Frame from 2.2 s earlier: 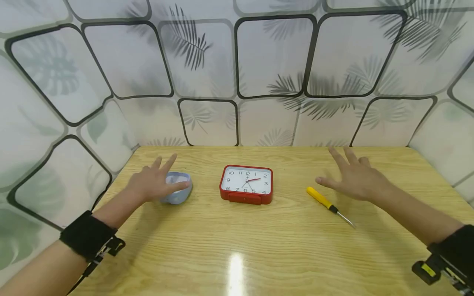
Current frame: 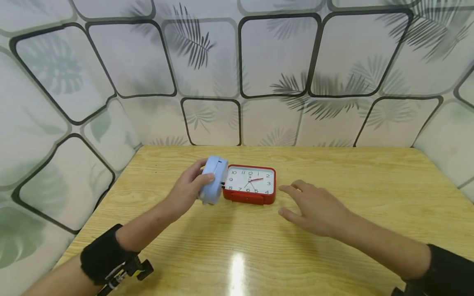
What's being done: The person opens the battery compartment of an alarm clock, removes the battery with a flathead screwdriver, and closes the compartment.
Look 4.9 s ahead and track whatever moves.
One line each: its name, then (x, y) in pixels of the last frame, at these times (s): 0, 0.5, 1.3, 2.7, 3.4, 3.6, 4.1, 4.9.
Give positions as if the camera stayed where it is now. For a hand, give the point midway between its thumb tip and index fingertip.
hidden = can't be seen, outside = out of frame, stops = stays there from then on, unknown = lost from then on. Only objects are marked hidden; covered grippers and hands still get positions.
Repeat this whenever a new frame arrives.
light blue alarm clock: (214, 179) (228, 189) (247, 200) (254, 213) (253, 209) (253, 208) (253, 206) (253, 204)
light blue battery cover: hidden hidden (253, 211) (256, 226) (257, 218) (258, 214) stops
left hand: (215, 168) (226, 173) (245, 184) (259, 205) (257, 201) (256, 200) stops
right hand: (280, 200) (269, 199) (264, 212) (264, 224) (263, 222) (264, 221) (265, 221) (268, 218)

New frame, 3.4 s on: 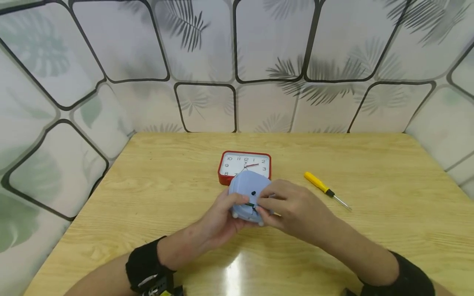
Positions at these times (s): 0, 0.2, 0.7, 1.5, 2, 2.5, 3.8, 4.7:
light blue alarm clock: (249, 195) (249, 194) (248, 192) (249, 190) (247, 189) (244, 190) stops
light blue battery cover: (253, 203) (254, 200) (254, 198) (255, 197) (268, 196) (278, 178) (286, 182) (285, 186)
left hand: (253, 188) (251, 186) (252, 184) (250, 183) (248, 182) (244, 185) stops
right hand: (259, 206) (260, 206) (261, 205) (264, 202) (269, 196) (279, 180) (290, 186) (289, 190)

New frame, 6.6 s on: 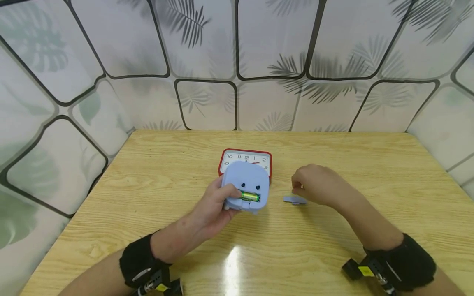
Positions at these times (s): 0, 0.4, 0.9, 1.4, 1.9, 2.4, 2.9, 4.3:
yellow-handled flathead screwdriver: hidden (325, 189) (325, 189) (316, 179) (313, 176) (305, 157) (305, 157) (297, 168)
right hand: (297, 194) (308, 179) (313, 177) (314, 181) (310, 177) (301, 152) (304, 150) (296, 165)

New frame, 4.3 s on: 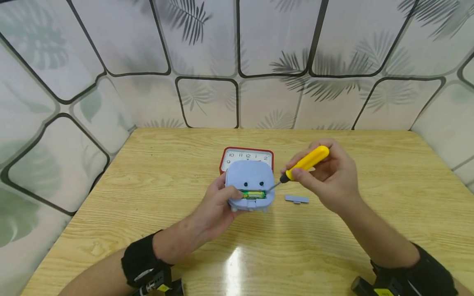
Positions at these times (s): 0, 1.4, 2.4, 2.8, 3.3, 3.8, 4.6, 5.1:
light blue alarm clock: (250, 185) (244, 179) (248, 185) (246, 182) (245, 178) (246, 181) (244, 177) (243, 176)
yellow-handled flathead screwdriver: (299, 168) (302, 162) (292, 176) (294, 173) (304, 163) (295, 178) (304, 169) (306, 163)
green and yellow battery: (254, 195) (249, 188) (253, 194) (252, 191) (249, 186) (253, 190) (249, 185) (247, 184)
left hand: (245, 182) (240, 174) (243, 179) (242, 178) (239, 173) (241, 176) (239, 171) (239, 171)
right hand: (297, 164) (303, 153) (287, 172) (290, 173) (301, 161) (287, 177) (299, 168) (304, 159)

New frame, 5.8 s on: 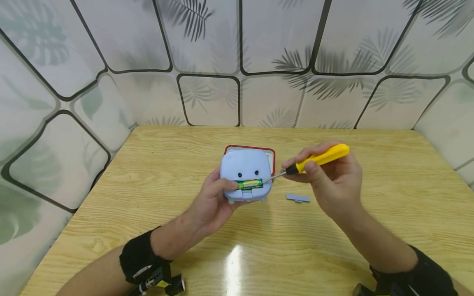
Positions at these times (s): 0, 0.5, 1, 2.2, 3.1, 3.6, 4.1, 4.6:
light blue alarm clock: (247, 176) (245, 174) (247, 177) (249, 180) (253, 186) (252, 186) (250, 184) (249, 182)
yellow-handled flathead screwdriver: (310, 164) (307, 161) (303, 177) (303, 176) (299, 166) (297, 164) (313, 155) (327, 143)
green and yellow battery: (250, 184) (249, 183) (253, 187) (254, 190) (263, 195) (263, 195) (260, 192) (259, 190)
left hand: (240, 169) (240, 170) (243, 172) (244, 174) (251, 181) (252, 179) (249, 177) (247, 176)
right hand: (307, 159) (309, 155) (297, 175) (301, 160) (295, 149) (295, 147) (315, 135) (324, 128)

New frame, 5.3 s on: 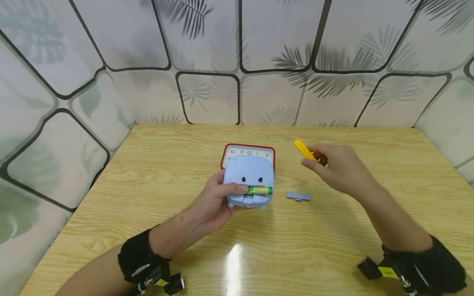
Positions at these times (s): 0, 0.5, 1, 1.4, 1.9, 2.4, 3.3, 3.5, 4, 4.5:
yellow-handled flathead screwdriver: (307, 153) (310, 167) (310, 180) (311, 181) (316, 183) stops
green and yellow battery: (259, 191) (260, 191) (260, 192) (261, 191) (261, 193) (263, 195) (267, 193) (273, 188) (283, 176) (289, 163)
right hand: (303, 159) (308, 173) (312, 184) (313, 185) (299, 171) (274, 196) (275, 196) (281, 191) (292, 178) (296, 165)

